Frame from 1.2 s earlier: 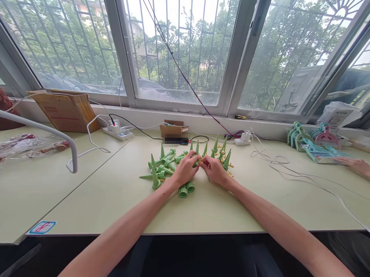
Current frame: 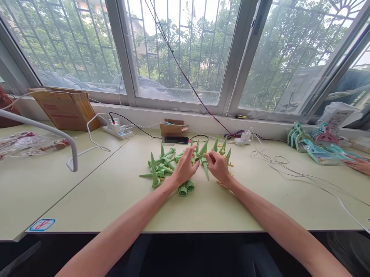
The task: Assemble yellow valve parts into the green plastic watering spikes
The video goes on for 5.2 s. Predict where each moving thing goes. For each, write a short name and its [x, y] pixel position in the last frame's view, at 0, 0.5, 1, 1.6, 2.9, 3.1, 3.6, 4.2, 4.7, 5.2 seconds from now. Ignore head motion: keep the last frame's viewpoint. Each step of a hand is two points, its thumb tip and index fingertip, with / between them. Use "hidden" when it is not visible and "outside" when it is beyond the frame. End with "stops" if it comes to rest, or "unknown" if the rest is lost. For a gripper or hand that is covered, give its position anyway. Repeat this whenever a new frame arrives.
left hand: [198, 161]/[198, 147] [194, 162]/[196, 156] [192, 160]/[196, 157] [191, 158]/[196, 158] [192, 165]/[195, 166] [196, 166]/[197, 164] [195, 168]/[198, 166] [194, 168]/[195, 170] [193, 165]/[195, 163] [196, 167]/[200, 166]
right hand: [206, 155]/[207, 161] [210, 154]/[210, 158] [208, 156]/[211, 162] [209, 156]/[212, 162] [210, 157]/[210, 157] [204, 159]/[205, 161] [198, 169]/[200, 167] [200, 166]/[200, 165] stops

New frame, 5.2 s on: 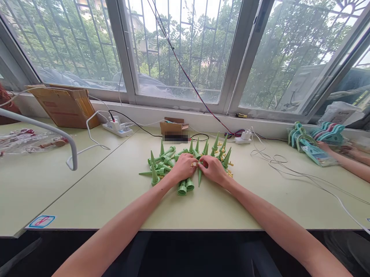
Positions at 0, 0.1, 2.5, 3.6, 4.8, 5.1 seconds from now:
left hand: [196, 165]/[199, 164] [195, 166]/[199, 165] [212, 165]/[215, 156] [216, 165]/[217, 162] [214, 172]/[215, 162] [214, 175]/[215, 166]
right hand: [200, 164]/[200, 164] [200, 164]/[200, 164] [218, 159]/[221, 150] [220, 152]/[220, 149] stops

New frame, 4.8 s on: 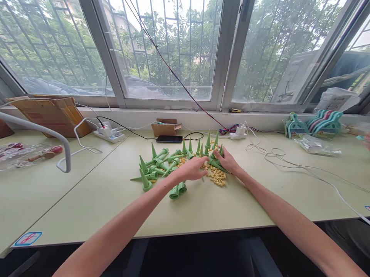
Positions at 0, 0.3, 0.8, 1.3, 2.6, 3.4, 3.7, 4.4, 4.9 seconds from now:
green plastic watering spike: hidden hidden [198, 172] [199, 174] [182, 156] [191, 163] [194, 163] [197, 156] [201, 158]
left hand: [208, 172]/[209, 161] [208, 175]/[209, 166] [195, 163]/[193, 162] [199, 166]/[195, 163] [188, 144]/[180, 146] [194, 154]/[186, 152] [192, 155]/[186, 150] [191, 154]/[186, 149] [198, 159]/[188, 150]
right hand: [214, 150]/[214, 149] [214, 151]/[214, 150] [214, 151]/[214, 150] [214, 151]/[214, 151] [213, 151]/[214, 153] [213, 152]/[213, 152] [213, 151]/[214, 152] [212, 152]/[213, 150] [208, 157]/[211, 149]

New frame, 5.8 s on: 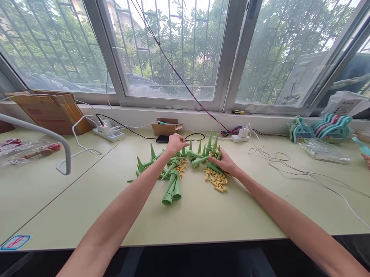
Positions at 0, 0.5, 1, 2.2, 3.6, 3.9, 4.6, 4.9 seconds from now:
bunch of green spikes with yellow valves: [211, 151] [211, 151] [211, 151] [201, 152] stops
left hand: [191, 145]/[185, 147] [194, 145]/[190, 146] [194, 137]/[190, 140] [186, 165]/[182, 150] [199, 171]/[195, 147] stops
right hand: [208, 157]/[210, 150] [209, 157]/[210, 150] [208, 157]/[209, 150] [202, 158]/[201, 154] [200, 159]/[195, 143] [200, 154]/[196, 143] [201, 145]/[197, 146] [200, 146]/[197, 145]

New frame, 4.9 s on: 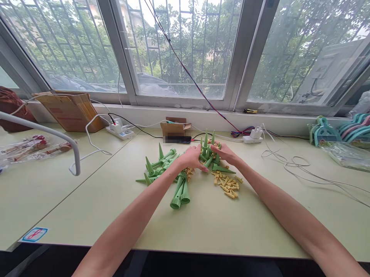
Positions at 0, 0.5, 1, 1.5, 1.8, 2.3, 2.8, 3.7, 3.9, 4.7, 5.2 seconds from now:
pile of small yellow valve parts: [228, 185] [228, 185] [228, 185] [228, 185] [228, 185] [228, 185] [228, 185] [228, 185] [228, 185] [213, 185] [215, 186]
left hand: [209, 172]/[203, 147] [209, 171]/[203, 144] [202, 157]/[201, 144] [188, 156]/[189, 159] [187, 157]/[188, 159] [190, 159]/[191, 159] [195, 162]/[196, 160] [201, 161]/[200, 162] [202, 166]/[202, 168] [129, 157]/[139, 158] [164, 192]/[164, 158]
right hand: [210, 146]/[206, 145] [210, 151]/[208, 143] [222, 154]/[227, 140] [222, 167]/[225, 170] [219, 170]/[221, 172] [217, 169]/[216, 171] [216, 170]/[216, 172] [214, 167]/[213, 172] [217, 167]/[215, 172] [202, 188]/[199, 174] [212, 183]/[212, 170]

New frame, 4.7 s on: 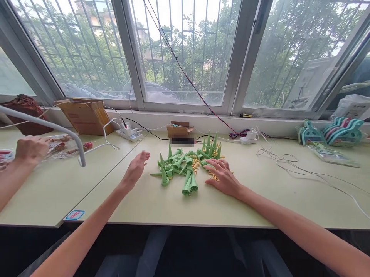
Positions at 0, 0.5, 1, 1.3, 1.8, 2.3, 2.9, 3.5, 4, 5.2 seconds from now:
green plastic watering spike: [170, 152] [170, 152] [165, 151] [165, 152] [165, 152] [162, 145] [220, 149] [228, 152] [225, 158] [224, 157]
pile of green plastic watering spikes: [172, 165] [175, 164] [181, 164] stops
left hand: [145, 154]/[151, 156] [173, 184]/[171, 156] [184, 184]/[170, 156] [185, 183]/[172, 156] [164, 148]/[156, 147] [168, 145]/[165, 146] [224, 156]/[212, 158] [220, 150]/[219, 151] [191, 169]/[193, 170] [205, 171]/[207, 171]
right hand: [206, 180]/[203, 169] [215, 176]/[214, 165] [218, 175]/[220, 167] [214, 175]/[216, 167] [213, 175]/[215, 166] [213, 170]/[214, 162] [217, 166]/[216, 161] [223, 159]/[224, 157] [222, 162]/[222, 163] [221, 163]/[222, 165]

